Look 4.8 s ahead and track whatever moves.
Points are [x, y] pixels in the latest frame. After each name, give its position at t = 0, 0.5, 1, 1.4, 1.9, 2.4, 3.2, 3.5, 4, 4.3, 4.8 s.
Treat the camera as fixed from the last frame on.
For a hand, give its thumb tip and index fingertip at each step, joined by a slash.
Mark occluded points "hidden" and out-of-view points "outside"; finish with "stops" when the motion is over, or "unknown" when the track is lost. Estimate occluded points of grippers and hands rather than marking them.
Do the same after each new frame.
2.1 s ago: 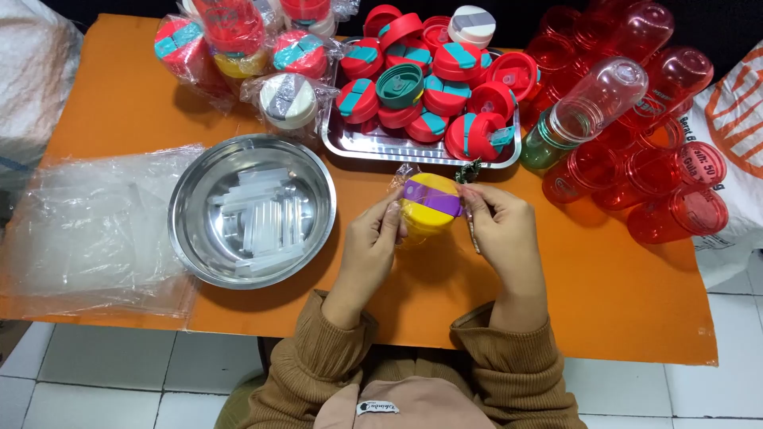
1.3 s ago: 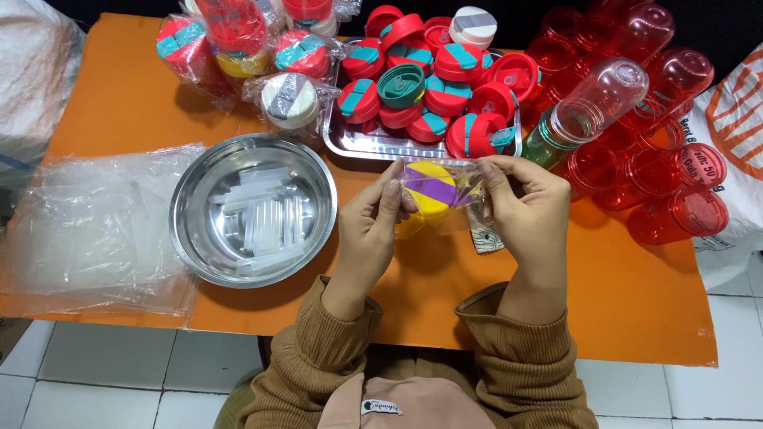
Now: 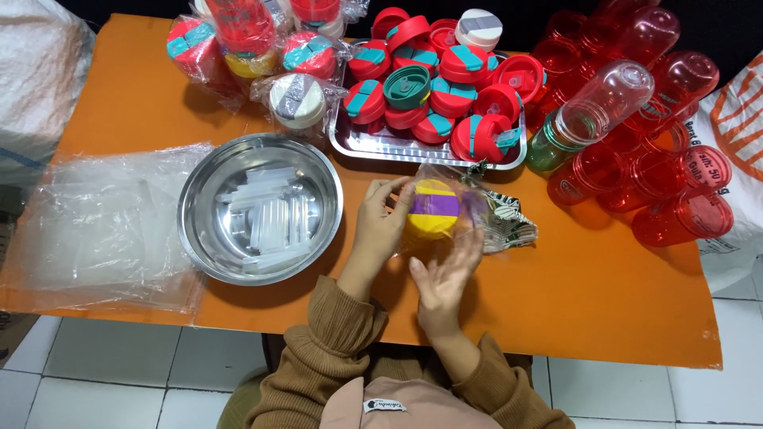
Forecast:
left hand: [412, 187]/[407, 179] [402, 200]/[408, 204] [442, 180]/[442, 140] [435, 170]/[438, 167] [406, 184]/[407, 164] [427, 260]/[418, 188] [432, 264]/[422, 190] [431, 260]/[424, 193] [426, 260]/[413, 182] [430, 206]/[425, 165] [394, 174]/[412, 178]
right hand: [412, 254]/[486, 225] [485, 200]/[487, 178] [502, 215]/[532, 192] [475, 196]/[481, 192] [490, 193]/[508, 194] [479, 166]/[464, 158] [468, 257]/[434, 187] [465, 244]/[430, 193] [521, 162]/[499, 152] [603, 224]/[547, 167] [459, 204]/[463, 200]

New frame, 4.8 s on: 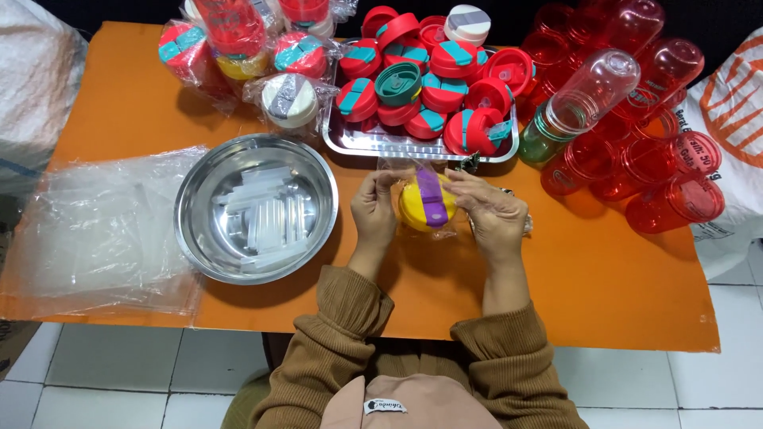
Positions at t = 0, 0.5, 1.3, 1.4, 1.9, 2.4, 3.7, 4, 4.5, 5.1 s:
yellow-lidded tumbler in clear plastic bag: [427, 206] [425, 220] [425, 220] [425, 220] [428, 220] [428, 221] [425, 222] [425, 222] [425, 223] [419, 217]
left hand: [384, 172]/[402, 176] [405, 198]/[402, 194] [380, 186]/[393, 191] [379, 184]/[394, 189] [405, 191]/[397, 184] [388, 177]/[399, 195] [385, 199]/[381, 209] [385, 200]/[383, 212] [392, 196]/[399, 197] [389, 192]/[390, 198]
right hand: [449, 200]/[453, 196] [449, 235]/[458, 180] [496, 198]/[483, 202] [495, 196]/[482, 201] [487, 198]/[474, 195] [474, 191]/[466, 202] [459, 193]/[461, 217] [461, 201]/[460, 220] [458, 193]/[460, 218] [400, 232]/[441, 189]

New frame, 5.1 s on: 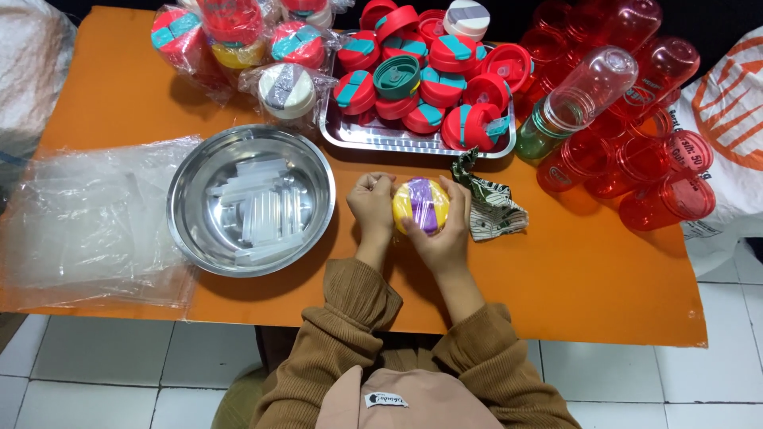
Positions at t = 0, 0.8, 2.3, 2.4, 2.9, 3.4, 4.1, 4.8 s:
yellow-lidded tumbler in clear plastic bag: [420, 209] [424, 191] [427, 192] [426, 193] [430, 191] [394, 198] [207, 86] [221, 95]
left hand: [389, 183]/[390, 189] [384, 173]/[407, 180] [395, 177]/[415, 174] [395, 175]/[416, 172] [443, 203]/[409, 171] [419, 193]/[375, 164] [227, 127]/[191, 53] [243, 135]/[224, 80]
right hand: [401, 223]/[442, 180] [402, 200]/[450, 161] [452, 188]/[440, 163] [451, 189]/[444, 164] [458, 184]/[448, 166] [420, 172]/[412, 162] [230, 131]/[213, 49] [238, 126]/[236, 64]

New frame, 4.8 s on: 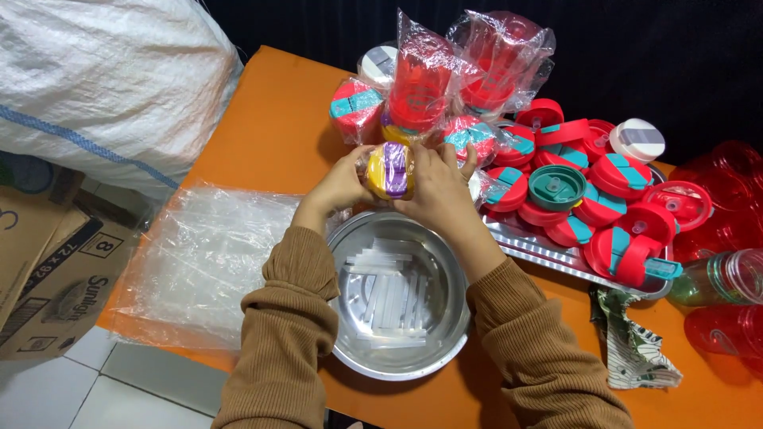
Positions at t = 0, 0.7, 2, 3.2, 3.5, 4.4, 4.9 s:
yellow-lidded tumbler in clear plastic bag: [389, 173] [389, 168] [413, 181] stops
red translucent cup: [730, 330] [730, 330] [730, 330] [699, 349] [668, 362] [482, 240] [493, 259]
green and white patterned cloth: [632, 344] [632, 344] [632, 344] [632, 344] [632, 344] [586, 337] [636, 317]
left hand: [392, 210]/[384, 150] [397, 197]/[383, 145] [581, 305]/[568, 240] outside outside [568, 294]/[569, 266] [565, 285]/[597, 288]
right hand: [396, 206]/[414, 148] [395, 194]/[416, 144] [615, 311]/[637, 282] outside outside [601, 376]/[595, 349] [628, 319]/[661, 302]

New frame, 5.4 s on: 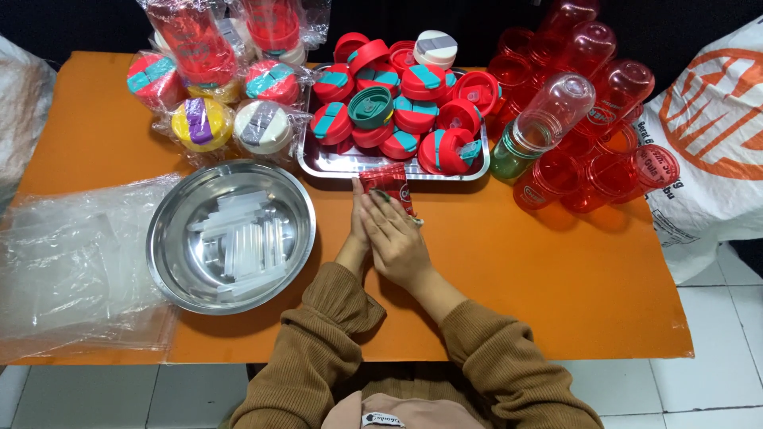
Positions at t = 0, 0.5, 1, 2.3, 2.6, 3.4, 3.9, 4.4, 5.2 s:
red translucent cup: [387, 194] [379, 202] [378, 200] [381, 193] [382, 200] [382, 190] [370, 197] [369, 185] [374, 196]
green and white patterned cloth: [411, 217] [391, 220] [397, 221] [397, 215] [402, 215] [393, 204] [388, 208] [370, 197] [391, 206]
left hand: [356, 180]/[389, 176] [347, 180]/[389, 173] [344, 180]/[388, 170] [359, 179]/[384, 170] [356, 182]/[385, 174] [353, 182]/[384, 174] [339, 185]/[376, 173] [347, 179]/[375, 176] [342, 174]/[378, 174]
right hand: [369, 232]/[357, 208] [392, 215]/[392, 185] [396, 216]/[394, 192] [404, 210]/[394, 191] [409, 212]/[407, 200] [392, 216]/[388, 192] [389, 214]/[386, 187] [366, 223]/[356, 199] [397, 212]/[390, 184]

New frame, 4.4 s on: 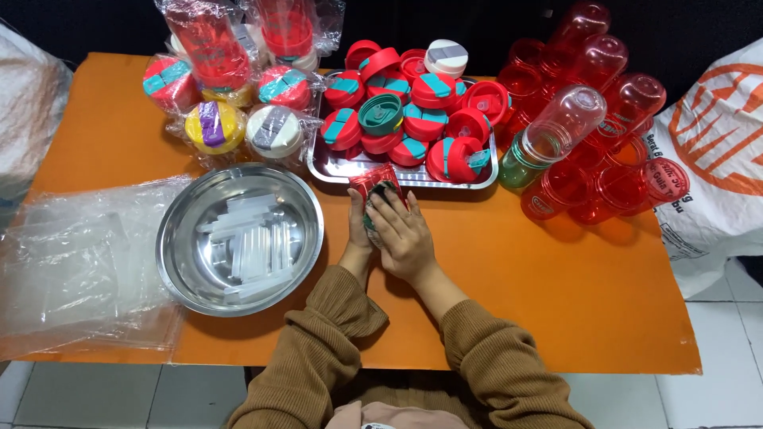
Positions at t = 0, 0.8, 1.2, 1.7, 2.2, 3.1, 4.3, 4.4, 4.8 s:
green and white patterned cloth: [378, 205] [399, 214] [376, 214] [386, 210] [400, 219] [386, 214] [384, 209] [385, 206] [398, 221]
left hand: [355, 186]/[382, 183] [350, 181]/[385, 181] [368, 190]/[384, 195] [363, 191]/[397, 182] [353, 188]/[382, 177] [365, 191]/[392, 191] [376, 191]/[381, 180] [371, 192]/[380, 180] [358, 191]/[384, 177]
right hand: [373, 230]/[364, 206] [404, 219]/[397, 192] [374, 237]/[369, 218] [383, 233]/[379, 207] [405, 224]/[403, 194] [381, 233]/[375, 211] [380, 229]/[375, 209] [383, 223]/[379, 204] [396, 231]/[399, 203]

